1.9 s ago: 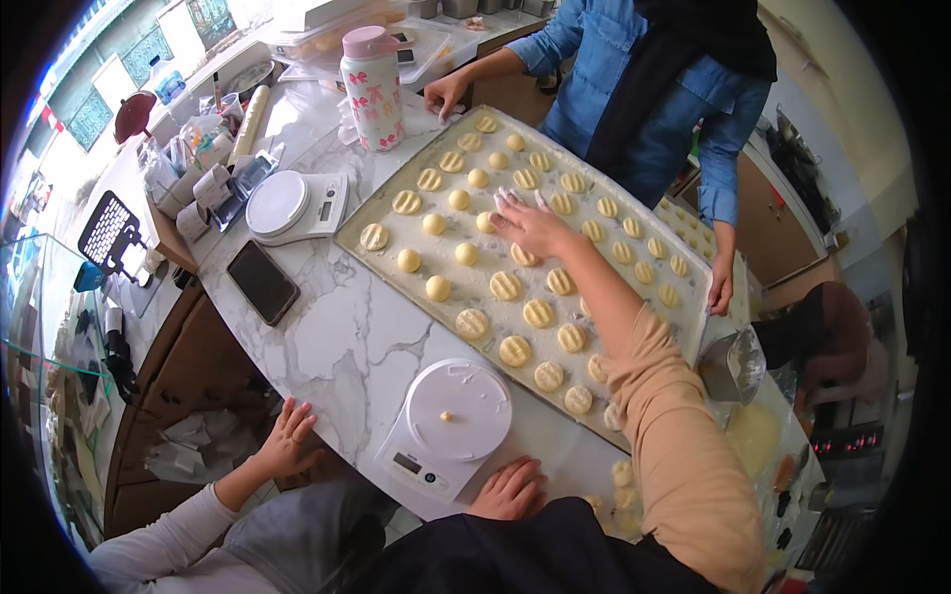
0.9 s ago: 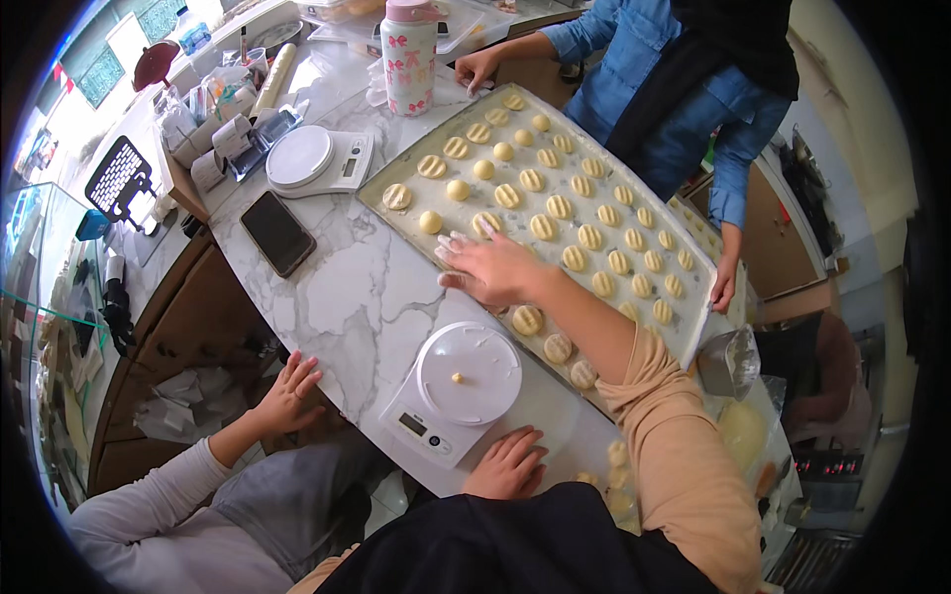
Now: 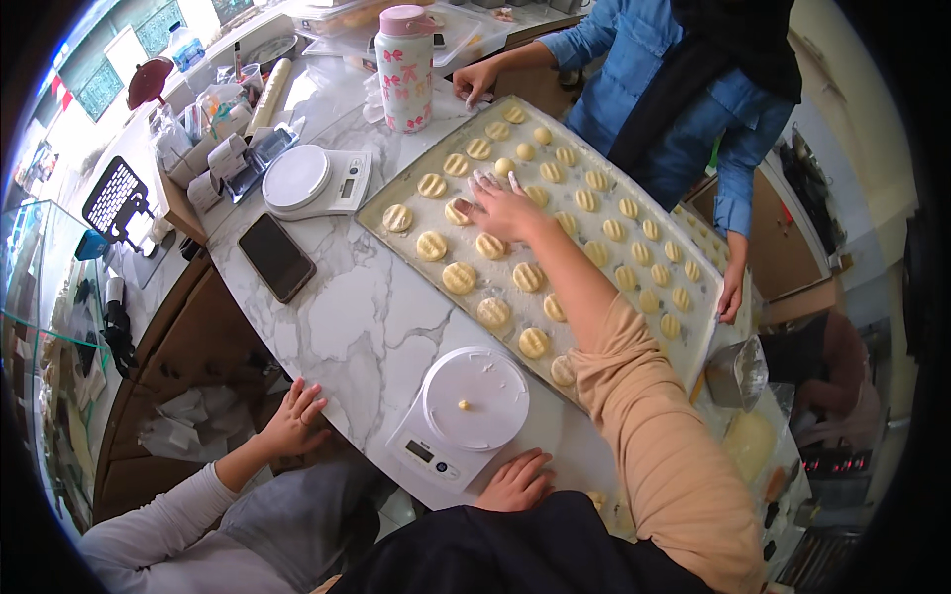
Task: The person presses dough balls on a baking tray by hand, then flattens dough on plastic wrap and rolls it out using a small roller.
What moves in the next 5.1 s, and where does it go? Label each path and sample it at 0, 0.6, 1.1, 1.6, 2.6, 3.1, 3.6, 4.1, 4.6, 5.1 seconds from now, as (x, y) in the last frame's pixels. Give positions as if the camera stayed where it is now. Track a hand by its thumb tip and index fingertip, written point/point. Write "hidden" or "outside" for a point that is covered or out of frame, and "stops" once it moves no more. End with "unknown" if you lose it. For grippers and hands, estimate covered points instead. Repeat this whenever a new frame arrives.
left hand: (456, 477)/(459, 444) (321, 445)/(316, 411) (317, 449)/(314, 415) (319, 453)/(316, 420) (595, 459)/(589, 448) outside outside unknown
right hand: (458, 202)/(477, 169) (489, 148)/(516, 131) (510, 121)/(531, 120) (494, 93)/(511, 95) outside outside outside outside unknown

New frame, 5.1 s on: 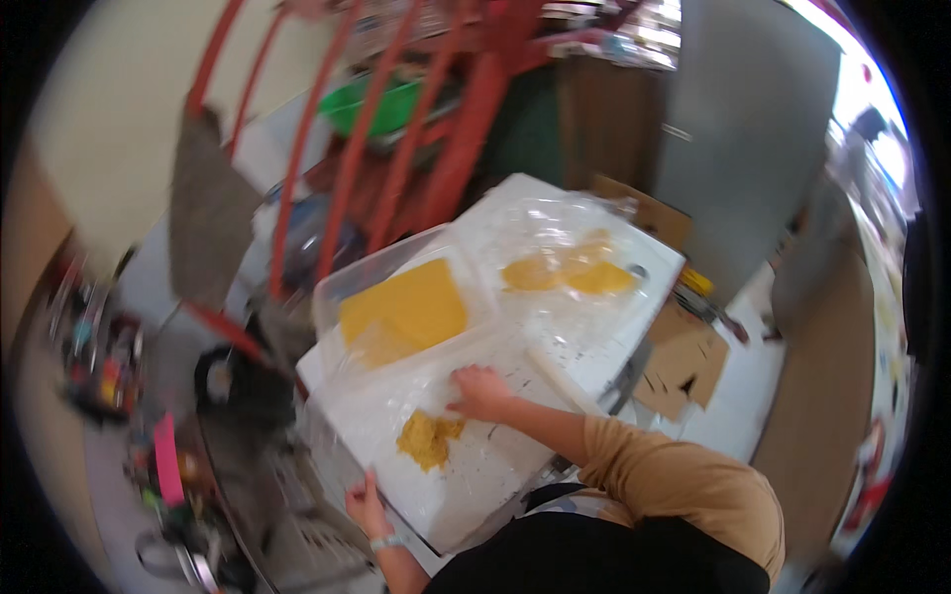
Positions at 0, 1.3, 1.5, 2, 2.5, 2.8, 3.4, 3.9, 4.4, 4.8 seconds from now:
small piece of yellow dough: (428, 440) (428, 440) (417, 434) (398, 456) (392, 475) (392, 475) (392, 475) (413, 460) (418, 453) (430, 442)
clear plastic wrap sheet: (416, 419) (455, 449) (433, 449) (443, 475) (432, 413) (427, 398) (432, 432) (420, 401) (417, 407) (416, 398)
left hand: (368, 478)/(361, 487) (396, 389)/(403, 389) (393, 432)/(401, 412) (411, 474)/(434, 457) (346, 363)/(349, 357) (378, 457)/(364, 462) (399, 499)/(411, 511) (433, 440)/(418, 412) (451, 475)/(417, 421) (450, 458)/(437, 417)
right hand: (444, 405)/(454, 383) (451, 388)/(456, 372) (456, 404)/(441, 383) (474, 460)/(436, 443) (476, 333)/(477, 320) (514, 425)/(534, 419) (521, 470)/(525, 472) (461, 431)/(462, 422) (469, 469)/(455, 424) (459, 457)/(442, 415)

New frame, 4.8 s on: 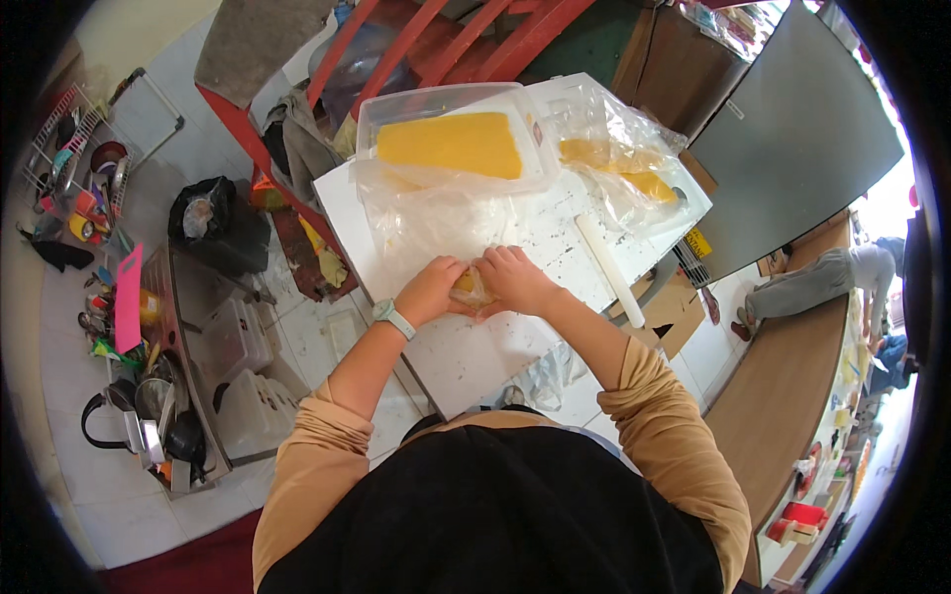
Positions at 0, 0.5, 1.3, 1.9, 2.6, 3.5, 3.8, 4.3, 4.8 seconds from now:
small piece of yellow dough: (470, 285) (474, 285) (474, 285) (478, 288) (474, 288) (474, 287) (477, 288) (471, 305) (471, 305)
clear plastic wrap sheet: (453, 241) (450, 237) (473, 257) (478, 246) (474, 253) (476, 248) (477, 250) (471, 279) (469, 274)
left hand: (471, 314)/(468, 266) (451, 301)/(432, 266) (441, 352)/(428, 346) (470, 269)/(468, 285) (428, 322)/(431, 341) (459, 284)/(456, 267) (447, 266)/(452, 257) (409, 336)/(408, 343) (409, 223)/(406, 209)
right hand: (482, 314)/(476, 265) (508, 279)/(491, 235) (572, 305)/(565, 302) (488, 261)/(494, 275) (521, 316)/(525, 326) (497, 283)/(493, 274) (506, 284)/(503, 282) (540, 275)/(558, 266) (554, 228)/(555, 219)

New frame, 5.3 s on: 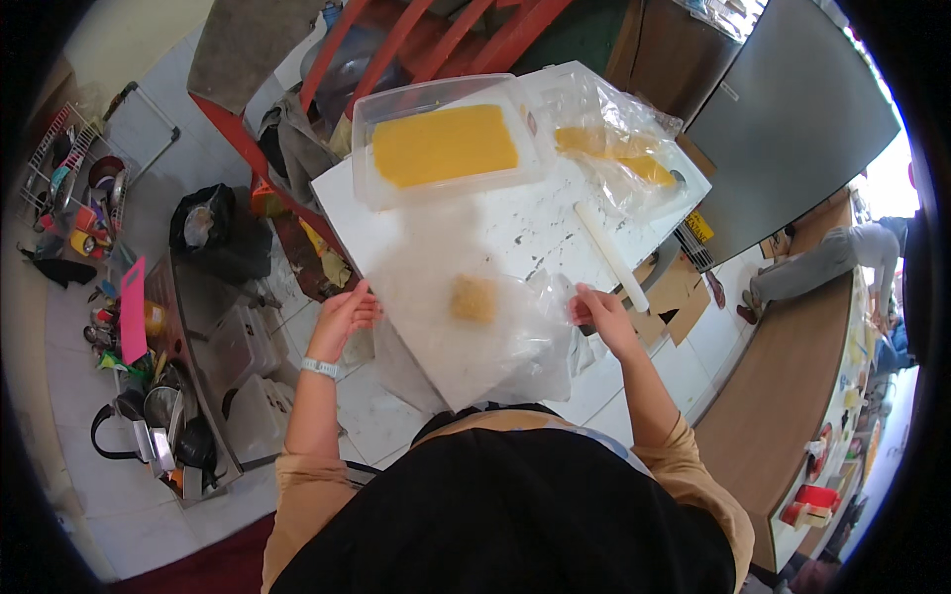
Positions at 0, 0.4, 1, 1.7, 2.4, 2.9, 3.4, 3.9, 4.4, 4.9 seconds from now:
small piece of yellow dough: (474, 300) (474, 300) (462, 298) (472, 302) (475, 297) (479, 270) (477, 253) stops
clear plastic wrap sheet: (473, 330) (475, 327) (486, 337) (486, 337) (475, 329) (478, 293) stops
left hand: (361, 285)/(370, 296) (395, 277)/(394, 279) (472, 245)/(443, 203) (445, 257)/(441, 236) (384, 280)/(378, 280) (401, 222)/(408, 228) (402, 330)/(399, 327) (401, 339)/(396, 345) (396, 334)/(397, 340) (397, 320)/(377, 311)
right hand: (581, 290)/(573, 309) (559, 273)/(547, 274) (438, 277)/(430, 241) (463, 281)/(458, 254) (565, 273)/(558, 281) (541, 221)/(537, 227) (566, 313)/(571, 312) (562, 323)/(581, 320) (567, 323)/(569, 327) (568, 325)/(570, 331)

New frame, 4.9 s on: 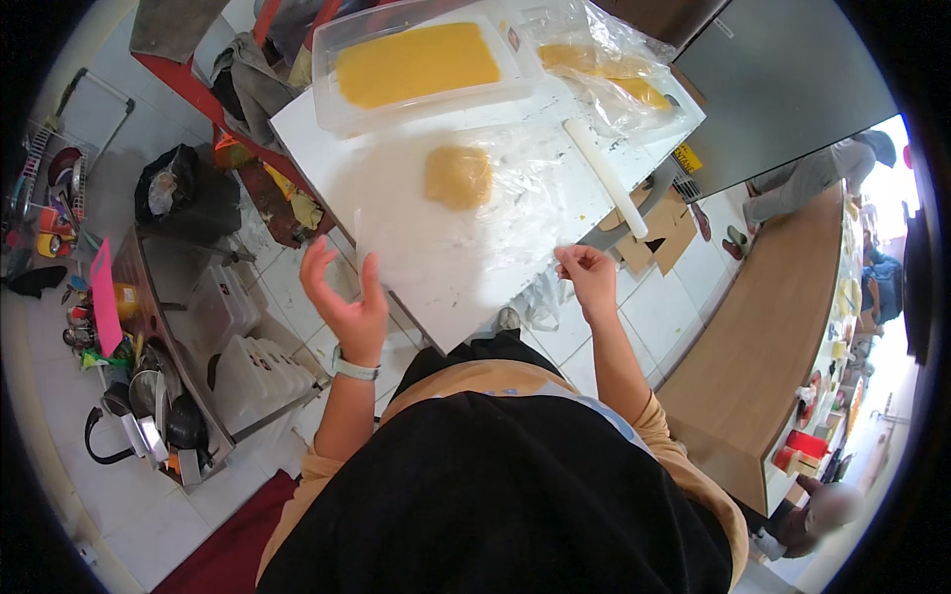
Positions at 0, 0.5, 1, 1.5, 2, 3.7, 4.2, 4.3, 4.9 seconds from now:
small white rolling pin: (605, 177) (601, 168) (467, 198) (473, 155) (471, 139) (466, 208) (500, 195) (514, 196) (478, 211)
left hand: (372, 255)/(348, 248) (491, 298)/(502, 259) (498, 290)/(520, 259) (497, 287)/(523, 254) (496, 274)/(521, 245) unknown
right hand: (559, 249)/(561, 256) (596, 180)/(606, 159) (477, 209)/(451, 183) (473, 171)/(450, 148) (477, 156)/(461, 133) (450, 184)/(464, 140) (495, 185)/(510, 134) (504, 175)/(527, 136) (466, 194)/(482, 145)

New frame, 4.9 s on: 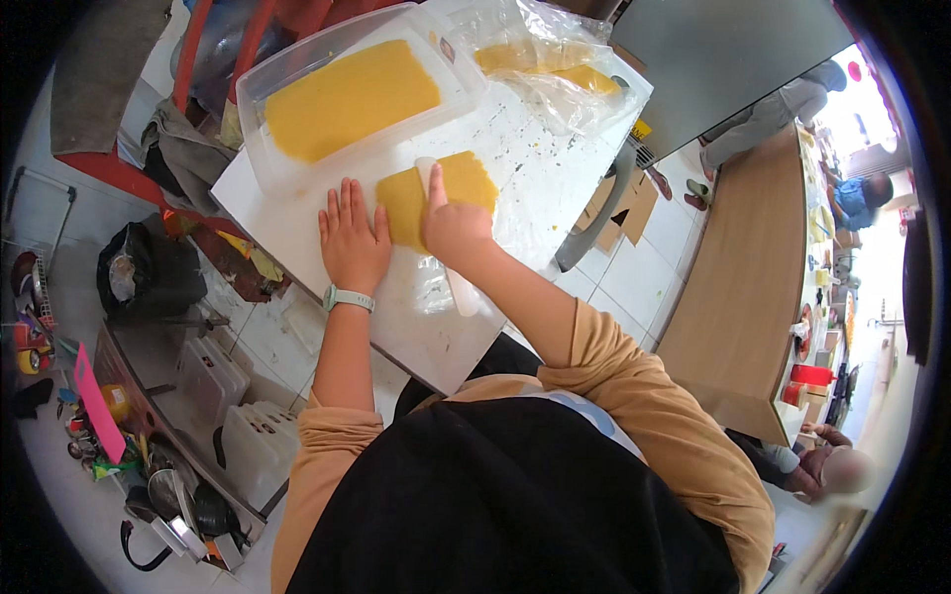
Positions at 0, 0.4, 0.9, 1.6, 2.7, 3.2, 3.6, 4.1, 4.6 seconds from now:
small piece of yellow dough: (431, 200) (431, 200) (431, 200) (431, 200) (485, 208) (512, 209) (464, 163) (403, 310) (386, 305)
clear plastic wrap sheet: (423, 249) (423, 249) (423, 249) (423, 249) (464, 241) (486, 233) (432, 122) (388, 283) (385, 286)
small white rolling pin: (447, 238) (495, 235) (455, 212) (437, 237) (595, 286) (636, 301) (644, 269) (560, 222) (520, 216)
right hand: (432, 224)/(438, 169) (481, 213)/(503, 170) (432, 201)/(434, 153) (438, 213)/(456, 162) (599, 257)/(597, 233) (651, 277)/(657, 261) (652, 244)/(648, 225) (553, 202)/(543, 181) (499, 201)/(500, 199)

